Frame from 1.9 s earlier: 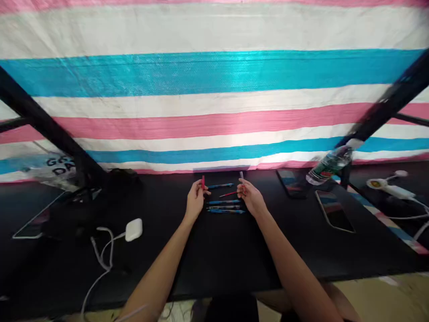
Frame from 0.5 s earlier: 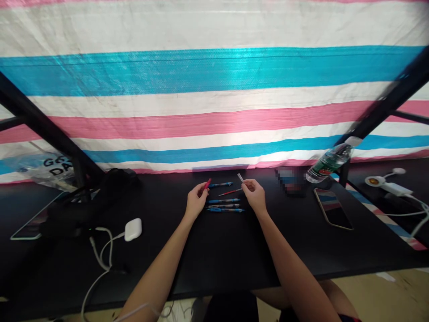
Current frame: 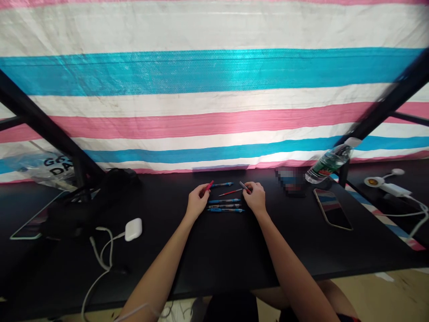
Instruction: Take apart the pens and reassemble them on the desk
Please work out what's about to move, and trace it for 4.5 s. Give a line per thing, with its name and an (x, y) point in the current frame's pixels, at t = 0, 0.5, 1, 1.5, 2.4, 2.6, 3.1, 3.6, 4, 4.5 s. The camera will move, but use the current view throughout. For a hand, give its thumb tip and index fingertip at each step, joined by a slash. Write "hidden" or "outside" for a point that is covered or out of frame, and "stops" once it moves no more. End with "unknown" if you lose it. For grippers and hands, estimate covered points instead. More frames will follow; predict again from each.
red ink refill: (229, 192) (229, 191) (235, 178) (227, 184) (228, 185) (228, 186) (225, 188) stops
right hand: (246, 189)/(244, 186) (238, 191)/(238, 191) (243, 183)/(243, 184) (235, 187)/(235, 190) (244, 182)/(239, 182) (244, 182)/(240, 181) (238, 184)/(233, 184) (232, 188)/(228, 188) (245, 185)/(243, 182) (244, 188)/(243, 184)

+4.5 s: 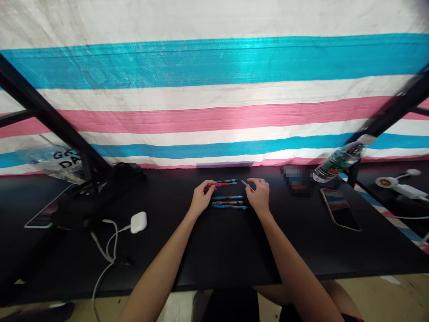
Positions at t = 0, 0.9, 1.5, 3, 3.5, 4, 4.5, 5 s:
clear pen barrel with red clicker: (246, 184) (235, 185) (232, 187) (233, 185) (233, 185) (234, 184) (233, 185) (234, 181)
left hand: (215, 186)/(217, 185) (213, 184)/(215, 184) (217, 185)/(216, 195) (216, 184)/(216, 190) (217, 186)/(217, 188) (217, 185)/(217, 189) (216, 185)/(216, 188) (216, 185)/(216, 185)
right hand: (248, 185)/(247, 181) (241, 183)/(239, 183) (239, 184)/(236, 184) (241, 182)/(238, 183) (241, 182)/(238, 183) (240, 183)/(238, 184) (240, 182)/(238, 184) (248, 177)/(239, 178)

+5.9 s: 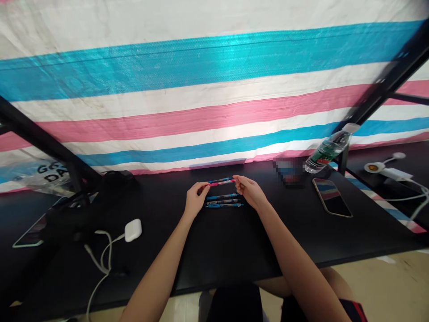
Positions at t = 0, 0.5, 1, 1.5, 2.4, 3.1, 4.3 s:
blue pen grip section: (212, 198) (212, 198) (212, 198) (212, 198) (213, 192) (214, 187) (214, 187)
clear pen barrel with blue clicker: (230, 195) (230, 195) (230, 195) (230, 195) (225, 190) (228, 185) (229, 184)
left hand: (209, 186)/(210, 186) (203, 189)/(204, 183) (203, 190)/(204, 187) (203, 189)/(204, 184) (215, 194)/(216, 191) (211, 187)/(211, 189) (211, 187)/(211, 189)
right hand: (238, 177)/(233, 178) (235, 185)/(232, 179) (236, 185)/(231, 184) (234, 186)/(228, 181) (228, 187)/(228, 189) (233, 181)/(230, 182) (234, 179)/(232, 181)

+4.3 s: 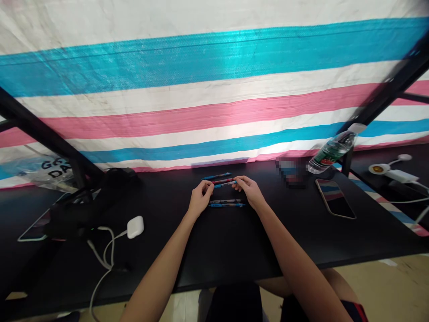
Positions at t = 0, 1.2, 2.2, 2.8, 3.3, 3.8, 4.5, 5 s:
blue pen grip section: (217, 186) (210, 185) (202, 183) (202, 177) (199, 178) (203, 178) stops
clear pen barrel with blue clicker: (231, 182) (237, 180) (237, 181) (242, 173) (244, 174) (243, 175) (241, 181) (235, 180)
left hand: (213, 186)/(214, 188) (207, 185)/(208, 184) (197, 181)/(198, 183) (203, 183)/(199, 178) (199, 181)/(201, 177) (204, 181)/(203, 178) (200, 179)/(207, 185) (205, 182)/(203, 182)
right hand: (236, 179)/(234, 180) (244, 177)/(243, 179) (243, 177)/(243, 179) (245, 176)/(246, 175) (244, 176)/(240, 174) (244, 178)/(243, 178) (242, 181)/(238, 178) (230, 189)/(229, 190)

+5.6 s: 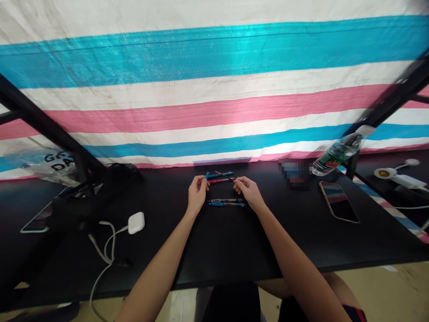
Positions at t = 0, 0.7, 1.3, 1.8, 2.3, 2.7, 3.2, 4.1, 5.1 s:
blue pen grip section: (206, 176) (209, 179) (213, 182) (216, 181) (214, 179) (215, 180) (215, 181) (220, 184) (219, 183)
clear pen barrel with blue clicker: hidden hidden hidden hidden (244, 180) (238, 176) (238, 176) (234, 181) (233, 180)
left hand: (206, 179)/(207, 180) (211, 181)/(210, 180) (210, 183)/(214, 181) (213, 184)/(215, 182) (210, 179)/(213, 184) (211, 181)/(213, 185) (211, 181)/(213, 185) (217, 186)/(218, 183) (217, 185)/(217, 183)
right hand: (235, 180)/(235, 183) (235, 181)/(234, 184) (240, 178)/(238, 177) (237, 179)/(231, 179) (246, 181)/(247, 183) (243, 176)/(238, 180) (244, 176)/(240, 178) (236, 180)/(234, 181) (236, 180)/(233, 180)

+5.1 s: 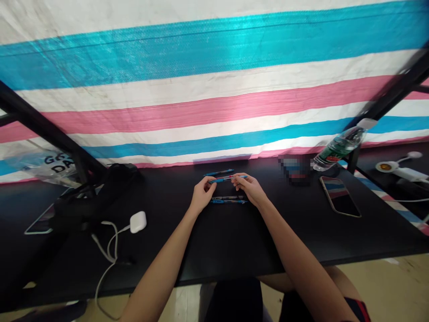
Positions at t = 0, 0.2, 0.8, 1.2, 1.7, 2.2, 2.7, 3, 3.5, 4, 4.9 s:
blue pen grip section: (219, 181) (219, 181) (219, 180) (219, 180) (220, 179) (237, 185) (236, 185) (229, 186) (221, 182) (214, 184) (214, 184)
clear pen barrel with blue clicker: (233, 177) (233, 177) (234, 177) (234, 177) (235, 176) (257, 175) (254, 178) (245, 182) (234, 178) (228, 180) (228, 180)
left hand: (217, 183)/(217, 181) (213, 179)/(215, 186) (216, 182)/(216, 184) (217, 183)/(217, 184) (214, 181)/(217, 181) (214, 180)/(218, 184) (213, 181)/(218, 185) (216, 182)/(219, 184) (216, 183)/(217, 184) (208, 183)/(208, 183) (203, 193)/(206, 193)
right hand: (236, 177)/(233, 177) (236, 177)/(233, 177) (237, 177)/(234, 177) (237, 176)/(234, 177) (242, 173)/(239, 174) (267, 165)/(261, 175) (265, 166)/(264, 180) (255, 168)/(256, 184) (239, 174)/(235, 177) (238, 179)/(236, 170) (241, 192)/(237, 191)

